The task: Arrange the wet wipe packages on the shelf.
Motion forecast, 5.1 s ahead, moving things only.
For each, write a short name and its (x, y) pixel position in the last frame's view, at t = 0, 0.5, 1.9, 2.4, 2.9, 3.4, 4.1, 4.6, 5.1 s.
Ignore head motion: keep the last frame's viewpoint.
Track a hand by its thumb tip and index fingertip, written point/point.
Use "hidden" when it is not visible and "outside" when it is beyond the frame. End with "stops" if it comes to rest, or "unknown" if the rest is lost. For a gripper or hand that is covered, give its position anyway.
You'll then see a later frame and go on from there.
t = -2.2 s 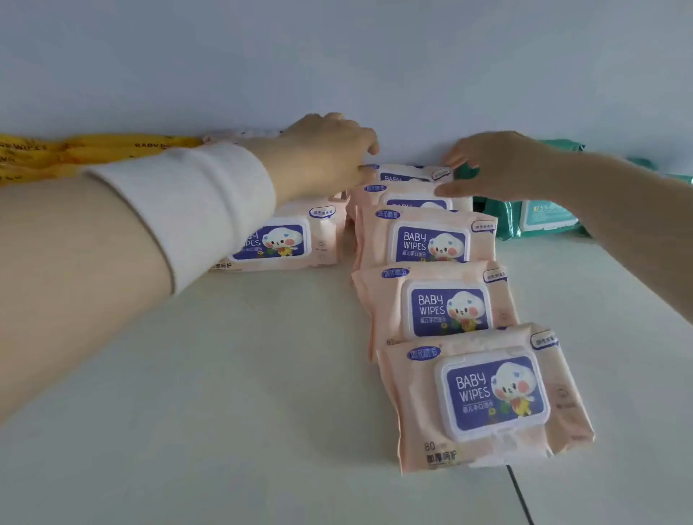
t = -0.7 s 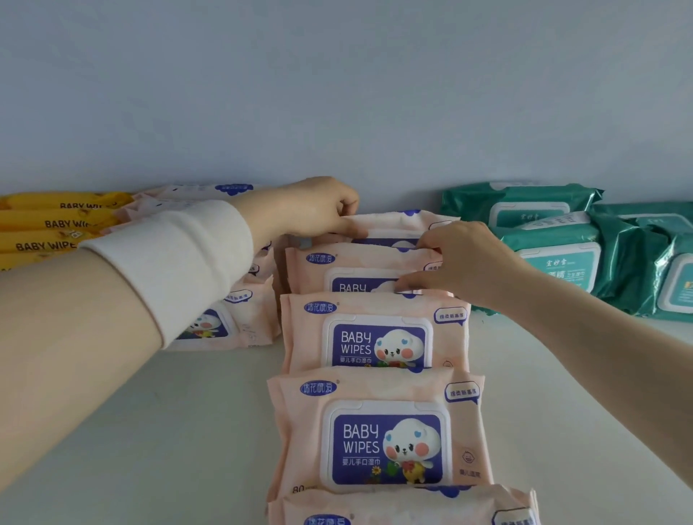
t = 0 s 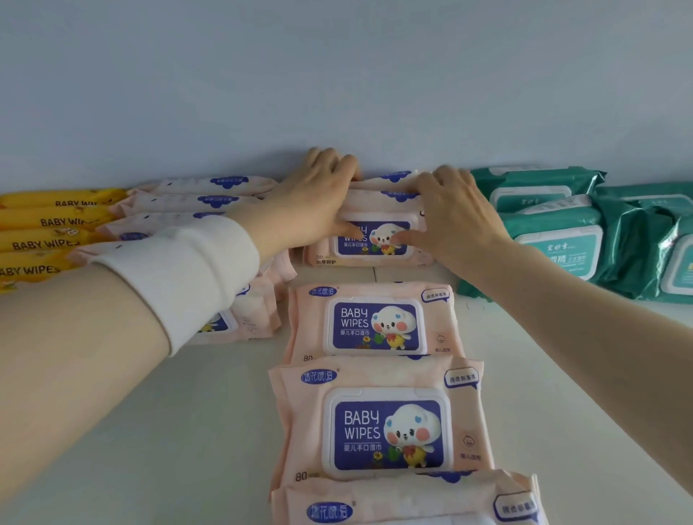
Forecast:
pink baby wipes pack: (370, 229) (374, 229) (385, 189) stops
pink baby wipes pack: (374, 323) (370, 311) (392, 209) stops
pink baby wipes pack: (381, 422) (381, 422) (378, 283) (382, 279) (397, 239) (397, 239) (397, 239) (397, 239) hidden
pink baby wipes pack: (406, 501) (406, 501) (406, 501) (400, 487) (385, 294) (381, 282) (381, 291) stops
green alcohol wipes pack: (552, 249) (552, 249) (552, 249) (552, 249) (552, 249) (552, 249) (552, 249) (521, 246) (520, 241)
green alcohol wipes pack: (536, 186) (536, 186) (536, 186) (536, 186) (536, 186) (536, 186) (536, 186) (555, 185) (572, 181)
left hand: (361, 229)/(354, 175) (363, 207)/(355, 177) (360, 286)/(374, 189) (371, 273)/(378, 187) (368, 314)/(375, 203) (371, 297)/(356, 193) (510, 268)/(490, 186) (520, 271)/(492, 202) (517, 267)/(508, 193)
right hand: (386, 228)/(402, 176) (380, 320)/(394, 272) (398, 311)/(432, 223) outside/(435, 447) (405, 315)/(487, 245) (408, 296)/(441, 281) (568, 303)/(579, 247) (566, 285)/(585, 193) (567, 275)/(579, 180)

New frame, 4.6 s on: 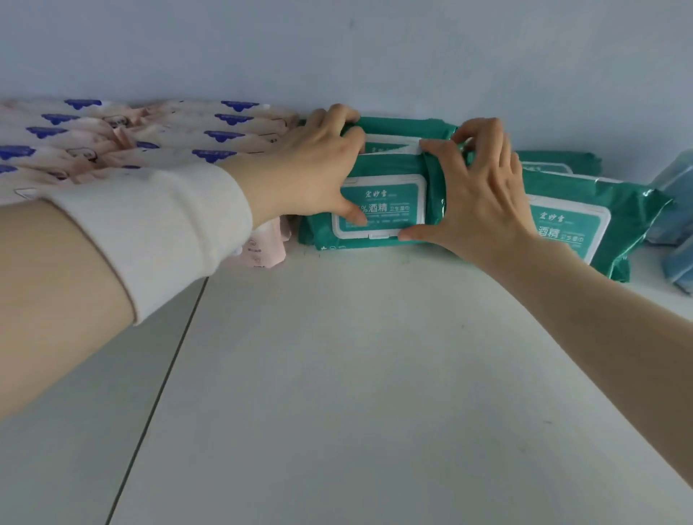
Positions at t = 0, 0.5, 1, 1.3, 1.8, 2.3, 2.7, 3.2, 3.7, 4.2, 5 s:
green alcohol wipes pack: (377, 201) (384, 198) (366, 195) (369, 190) (385, 206) stops
green alcohol wipes pack: (390, 132) (403, 129) (384, 126) (381, 120) (374, 118) (367, 116) (359, 114) stops
green alcohol wipes pack: (574, 225) (574, 225) (574, 225) (574, 225) (574, 225) (531, 228) (524, 223) (527, 233) (530, 220) (530, 193) (534, 189)
green alcohol wipes pack: (554, 163) (554, 163) (554, 163) (554, 163) (554, 163) (541, 162) (520, 167) (515, 172) (545, 159) (541, 135) (544, 132)
left hand: (360, 223)/(349, 151) (358, 218)/(365, 143) (332, 208)/(364, 110) (337, 200)/(360, 120) (446, 201)/(439, 113) (614, 188)/(521, 136) (600, 129)/(505, 152) (591, 137)/(494, 154) (536, 149)/(534, 138) (523, 207)/(538, 121) (543, 188)/(542, 110)
right hand: (400, 241)/(430, 146) (403, 231)/(426, 132) (378, 213)/(413, 123) (378, 200)/(411, 124) (549, 210)/(568, 111) (584, 252)/(596, 176) (583, 239)/(591, 167) (586, 255)/(599, 186) (577, 238)/(603, 174) (550, 208)/(611, 155) (576, 191)/(640, 147)

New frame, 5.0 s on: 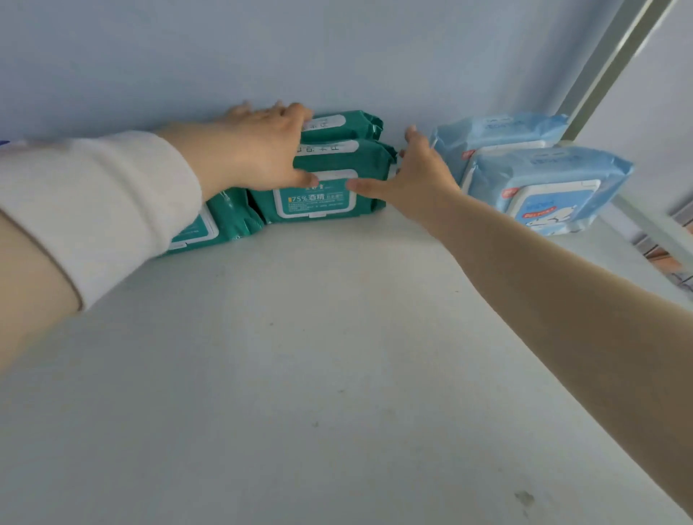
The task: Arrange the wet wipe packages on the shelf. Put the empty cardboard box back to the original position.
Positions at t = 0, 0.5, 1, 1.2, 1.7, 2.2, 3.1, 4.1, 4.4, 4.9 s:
green alcohol wipes pack: (323, 182) (376, 192) (376, 192) (376, 192) (376, 192) (376, 192) hidden hidden hidden hidden
green alcohol wipes pack: (336, 127) (314, 129) (293, 131) (293, 131) (293, 131) (293, 131) (293, 131) hidden hidden hidden
light blue wipes pack: (547, 193) (543, 201) (513, 191) (486, 182) (462, 173) (466, 168) (508, 185) hidden hidden hidden
light blue wipes pack: (498, 135) (498, 135) (474, 133) (453, 126) (429, 123) (416, 125) (449, 114) (449, 114) hidden hidden
left hand: (322, 181)/(308, 111) (539, 183)/(491, 133) (508, 212)/(506, 124) (482, 200)/(483, 114) (463, 187)/(452, 94) (474, 176)/(456, 109) (468, 205)/(470, 142) unknown
right hand: (345, 179)/(398, 131) (606, 223)/(591, 151) (538, 214)/(548, 116) (511, 202)/(523, 108) (480, 190)/(536, 80) (477, 189)/(494, 162) (554, 253)/(583, 190) unknown

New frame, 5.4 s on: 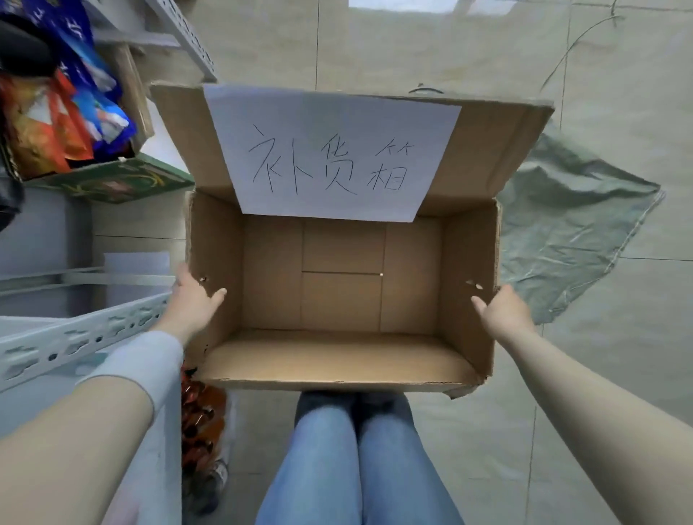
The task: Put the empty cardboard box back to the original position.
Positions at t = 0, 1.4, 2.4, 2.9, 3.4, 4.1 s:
cardboard box with paper label: (344, 271) (356, 263) outside outside outside outside
left hand: (222, 287)/(187, 263) outside outside outside outside outside
right hand: (474, 296)/(499, 293) outside outside outside outside outside

